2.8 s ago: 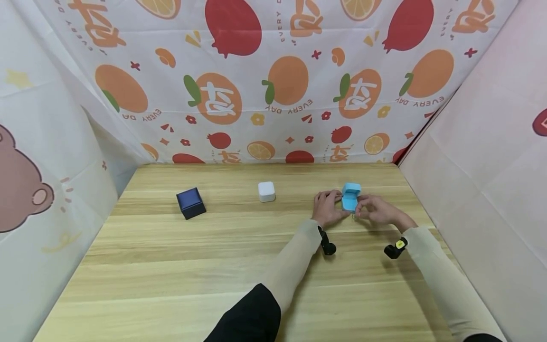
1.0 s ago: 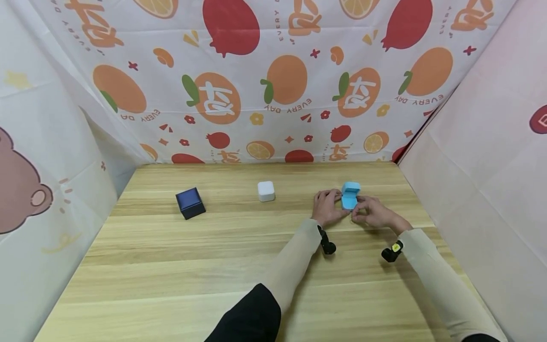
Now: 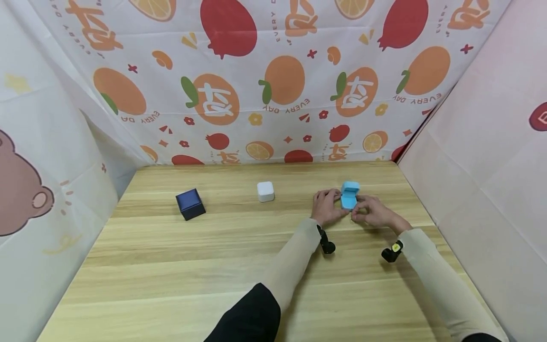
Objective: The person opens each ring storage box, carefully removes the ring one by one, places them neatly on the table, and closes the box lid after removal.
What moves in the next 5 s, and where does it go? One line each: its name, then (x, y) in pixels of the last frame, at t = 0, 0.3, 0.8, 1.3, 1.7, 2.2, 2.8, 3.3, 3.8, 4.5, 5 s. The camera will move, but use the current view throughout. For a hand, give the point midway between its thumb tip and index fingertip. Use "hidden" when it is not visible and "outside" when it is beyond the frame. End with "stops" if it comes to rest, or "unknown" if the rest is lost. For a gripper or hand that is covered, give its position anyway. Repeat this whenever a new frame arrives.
left hand: (332, 202) (332, 202) (332, 202) (331, 201) (330, 202) (324, 200) (313, 195) (300, 186) (291, 179) (275, 174) (266, 173)
right hand: (340, 219) (340, 218) (340, 216) (341, 216) (340, 216) (343, 214) (349, 204) (347, 194) (339, 187) (323, 180) (312, 177)

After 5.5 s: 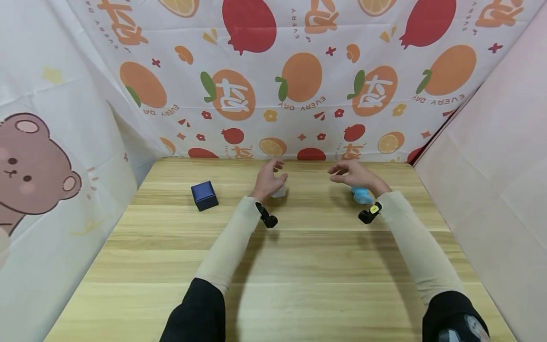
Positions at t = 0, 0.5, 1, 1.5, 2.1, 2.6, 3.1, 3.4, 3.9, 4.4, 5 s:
left hand: (271, 169) (266, 169) (261, 170) (255, 171) (250, 175) (250, 180) (250, 182) (251, 184) (254, 187) (258, 189) (260, 190)
right hand: (316, 176) (305, 176) (297, 175) (290, 174) (283, 173) (279, 175) (275, 177) (274, 180) (270, 184) (268, 186) (269, 188)

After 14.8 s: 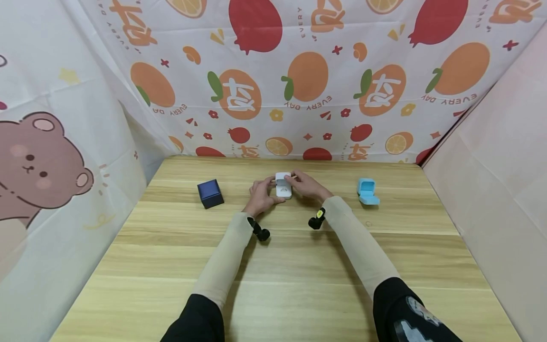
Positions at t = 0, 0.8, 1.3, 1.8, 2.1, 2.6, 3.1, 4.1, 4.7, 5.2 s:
right hand: (272, 179) (271, 177) (272, 176) (275, 172) (275, 171) (276, 172) (277, 177) (274, 188) stops

